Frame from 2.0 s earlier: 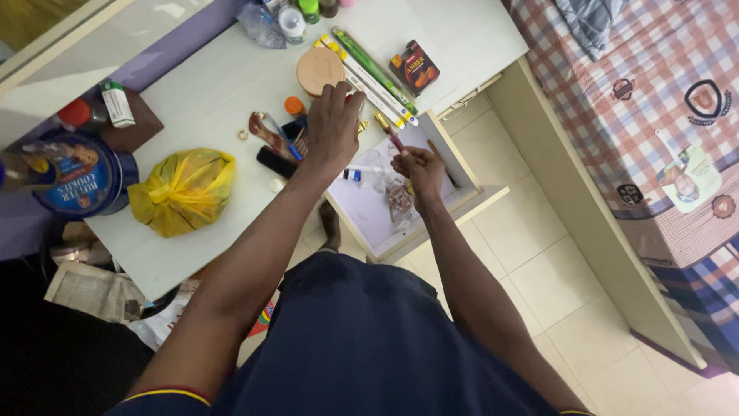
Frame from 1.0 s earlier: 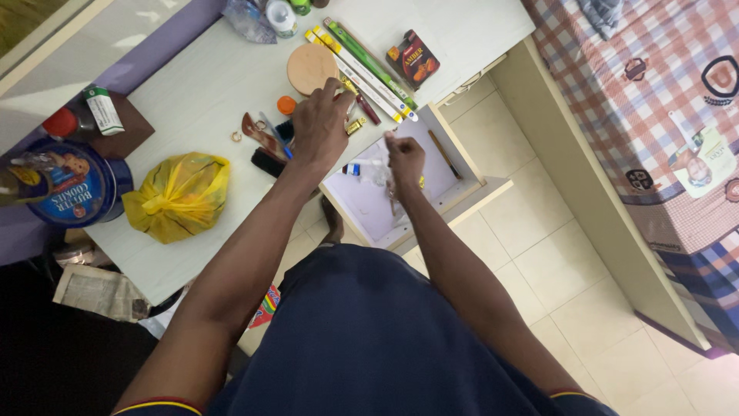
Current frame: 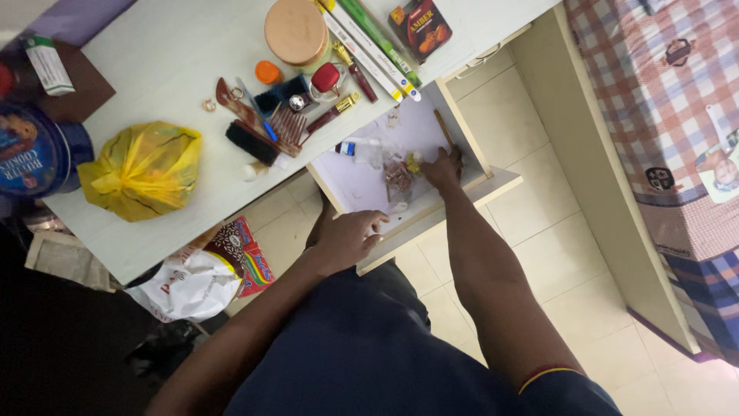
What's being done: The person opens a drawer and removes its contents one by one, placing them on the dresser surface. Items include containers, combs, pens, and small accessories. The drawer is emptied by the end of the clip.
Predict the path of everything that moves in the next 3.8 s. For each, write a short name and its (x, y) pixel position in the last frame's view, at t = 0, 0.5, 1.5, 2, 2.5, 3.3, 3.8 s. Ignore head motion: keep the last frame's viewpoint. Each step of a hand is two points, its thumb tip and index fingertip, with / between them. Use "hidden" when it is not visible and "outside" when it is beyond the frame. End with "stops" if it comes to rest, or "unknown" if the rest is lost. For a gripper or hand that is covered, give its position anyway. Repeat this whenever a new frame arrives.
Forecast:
wooden-handled paintbrush: (443, 129) (441, 138) (396, 228) (351, 197) (296, 178) (242, 134) (200, 134)
left hand: (381, 237)/(386, 219) (375, 222)/(382, 207) (359, 207)/(363, 199) (374, 225)/(374, 217) (339, 197)/(341, 193) (293, 148)/(287, 142) (342, 201)/(344, 188)
right hand: (422, 164)/(442, 145) (424, 168)/(433, 158) (416, 217)/(429, 193) (367, 193)/(365, 187) (366, 194)/(360, 186) (377, 201)/(372, 190) (406, 199)/(402, 189)

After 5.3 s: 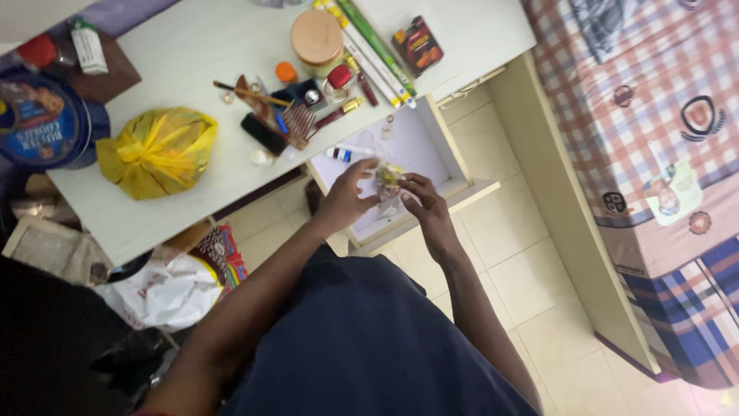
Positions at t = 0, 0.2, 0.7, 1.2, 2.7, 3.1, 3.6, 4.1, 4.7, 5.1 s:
clear packet of yellow pieces: (388, 177) (382, 175) (304, 96) (316, 23) stops
clear packet of reddish items: (387, 183) (387, 183) (387, 183) (387, 183) (388, 176) (393, 177) (393, 175) (396, 181) (384, 171) (362, 170)
left hand: (382, 200)/(376, 164) (389, 192)/(392, 161) (311, 108)/(295, 88) (319, 31)/(298, 21) (368, 194)/(370, 181) (349, 190)/(349, 177) (350, 191)/(350, 177) (351, 195)/(352, 181) (370, 203)/(366, 157) (375, 192)/(372, 156)
right hand: (404, 196)/(397, 186) (422, 190)/(402, 182) (408, 178)/(402, 165) (414, 179)/(413, 166) (383, 190)/(385, 182) (396, 183)/(404, 172) (385, 201)/(382, 185) (382, 195)/(389, 184) (386, 197)/(387, 173) (370, 209)/(365, 180)

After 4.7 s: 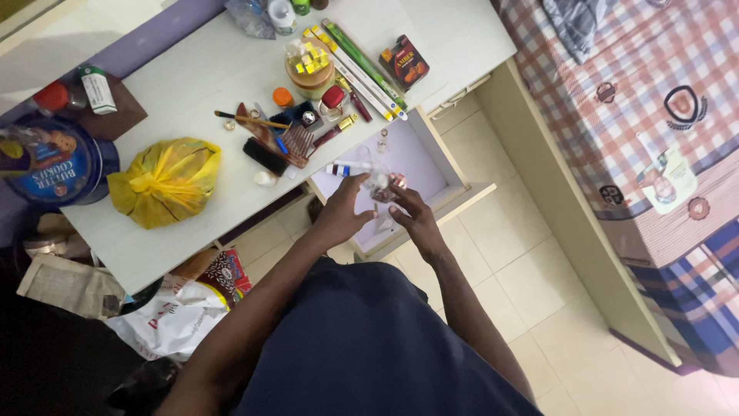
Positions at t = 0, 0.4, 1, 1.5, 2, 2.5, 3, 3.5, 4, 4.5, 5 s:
clear packet of reddish items: (386, 185) (365, 191) (302, 155) (278, 134) (241, 83) (264, 85) stops
crumpled clear plastic bag: (365, 159) (365, 159) (365, 159) (365, 159) (365, 159) (365, 159) (365, 159) (365, 159) (379, 170) (387, 197) (377, 201)
left hand: (376, 216)/(368, 173) (379, 205)/(374, 172) (303, 151)/(305, 138) (276, 131)/(276, 123) (250, 85)/(243, 76) (267, 92)/(261, 76) (318, 139)/(319, 130) (359, 223)/(359, 207) (354, 223)/(352, 211) (382, 212)/(376, 179) (372, 193)/(377, 182)
right hand: (390, 209)/(389, 186) (377, 221)/(370, 196) (412, 201)/(408, 187) (404, 196)/(401, 182) (404, 189)/(403, 178) (397, 193)/(397, 182) (401, 195)/(402, 185) (380, 193)/(382, 180) (382, 185)/(388, 173) (396, 207)/(392, 201) (401, 203)/(393, 190)

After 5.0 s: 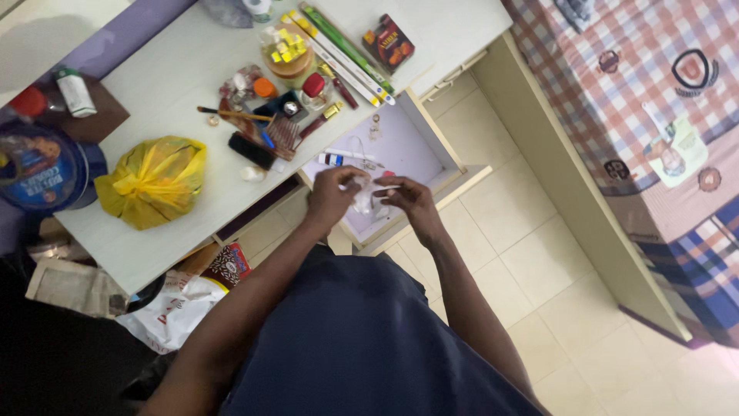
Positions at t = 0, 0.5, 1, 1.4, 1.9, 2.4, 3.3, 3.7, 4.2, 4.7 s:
crumpled clear plastic bag: (365, 194) (238, 94) stops
white candle: (350, 155) (350, 155) (350, 155) (350, 155) (350, 155) (359, 157) (390, 172) (377, 157) (238, 133) (243, 120)
left hand: (360, 186)/(365, 174) (232, 106)/(224, 91) (232, 101)/(184, 70) (317, 159)/(320, 150) (339, 208)/(345, 193) (332, 200)/(337, 186) (363, 184)/(369, 163) (366, 176)/(365, 182) (248, 130)/(257, 137) (274, 119)/(272, 124)
right hand: (389, 195)/(381, 182) (399, 186)/(397, 175) (390, 195)/(390, 185) (372, 188)/(372, 176) (362, 171)/(357, 158) (371, 183)/(369, 166) (392, 171)/(391, 162) (404, 155)/(407, 139) (402, 165)/(399, 154) (399, 171)/(397, 160)

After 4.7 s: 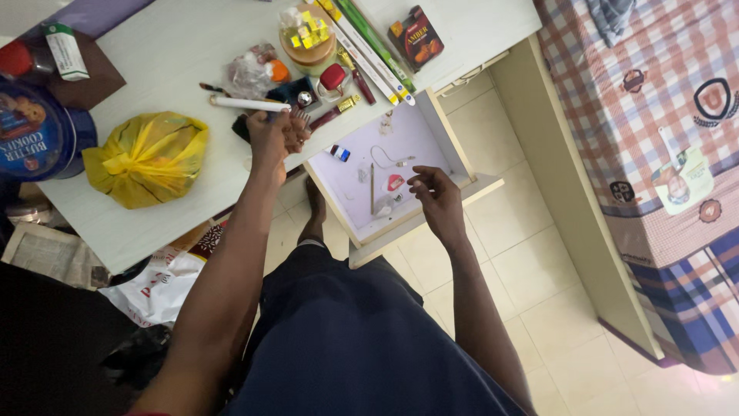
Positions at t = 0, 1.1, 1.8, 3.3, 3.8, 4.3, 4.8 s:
thin white cable: (388, 159) (389, 159) (386, 186) (398, 61) (376, 56) stops
thin wooden pencil: (372, 188) (372, 188) (372, 188) (372, 188) (372, 188) (378, 178) (390, 177)
left hand: (286, 109)/(283, 114) (360, 201)/(360, 188) (361, 197)/(372, 164) (415, 101)/(379, 66) (368, 205)/(368, 195) (347, 207)/(347, 193) (347, 199)/(348, 184)
right hand: (415, 182)/(414, 170) (404, 194)/(406, 172) (391, 194)/(384, 191) (450, 195)/(449, 182) (388, 189)/(390, 180) (357, 210)/(375, 198) (367, 202)/(380, 195)

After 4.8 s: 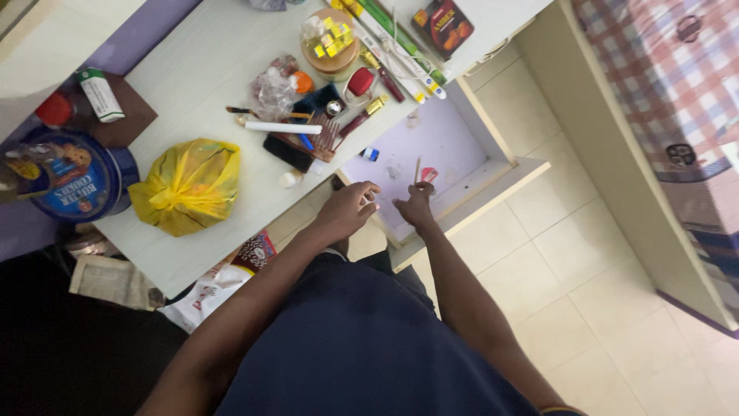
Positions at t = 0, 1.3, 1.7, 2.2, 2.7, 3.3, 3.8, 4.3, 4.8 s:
thin wooden pencil: (417, 174) (294, 120) (300, 93) (314, 102) stops
small blue bottle with white cap: (368, 154) (368, 154) (368, 154) (368, 154) (364, 152) (375, 157) (389, 172) (398, 166) (371, 131)
left hand: (377, 207)/(377, 191) (308, 151)/(306, 145) (302, 113)/(291, 100) (328, 153)/(325, 146) (365, 216)/(370, 192) (354, 202)/(358, 186) (386, 190)/(376, 160) (406, 178)/(398, 155) (383, 139)/(372, 123)
right hand: (394, 202)/(407, 193) (437, 209)/(435, 186) (433, 215)/(431, 193) (426, 205)/(424, 186) (369, 179)/(366, 156) (373, 180)/(375, 168) (391, 207)/(387, 190) (445, 201)/(440, 184) (490, 198)/(486, 182)

